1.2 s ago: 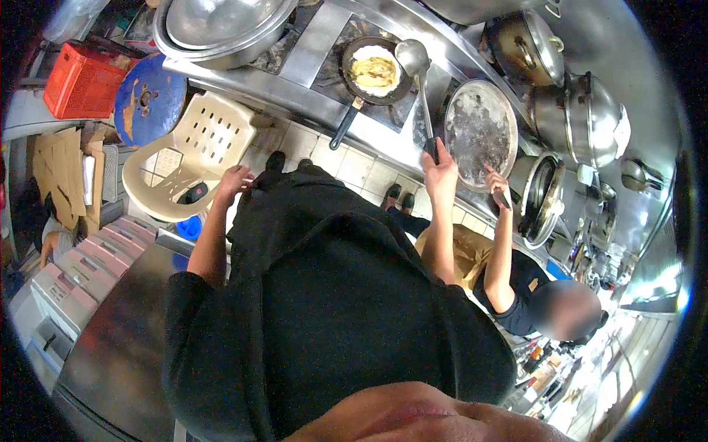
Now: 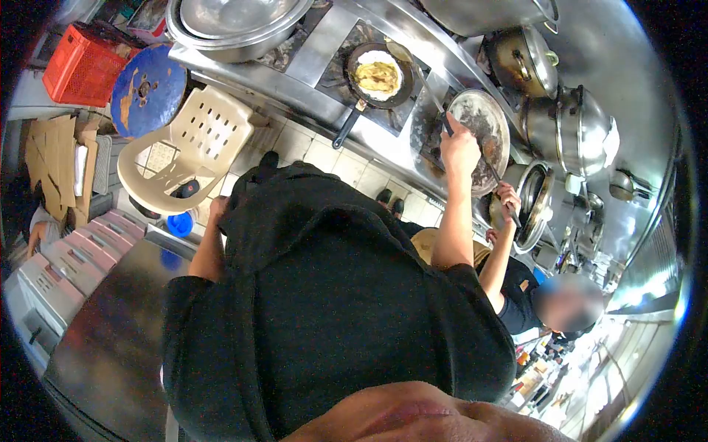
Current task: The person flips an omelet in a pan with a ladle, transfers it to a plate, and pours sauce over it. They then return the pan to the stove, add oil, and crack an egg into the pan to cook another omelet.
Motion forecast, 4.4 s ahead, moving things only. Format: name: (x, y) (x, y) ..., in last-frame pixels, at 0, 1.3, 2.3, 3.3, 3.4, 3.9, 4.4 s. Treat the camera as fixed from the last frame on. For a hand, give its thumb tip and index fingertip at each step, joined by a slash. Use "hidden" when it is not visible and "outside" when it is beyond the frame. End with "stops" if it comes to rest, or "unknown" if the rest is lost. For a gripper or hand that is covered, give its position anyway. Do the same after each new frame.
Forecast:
metal ladle with black handle: (423, 84) (425, 74) (423, 74) (416, 84) (418, 89) (410, 72) (421, 79)
right hand: (445, 134)/(448, 114) (480, 114)/(466, 94) (483, 111)/(472, 90) (473, 122)/(465, 101) (475, 128)/(468, 107) (463, 112)/(453, 90) (477, 123)/(469, 100)

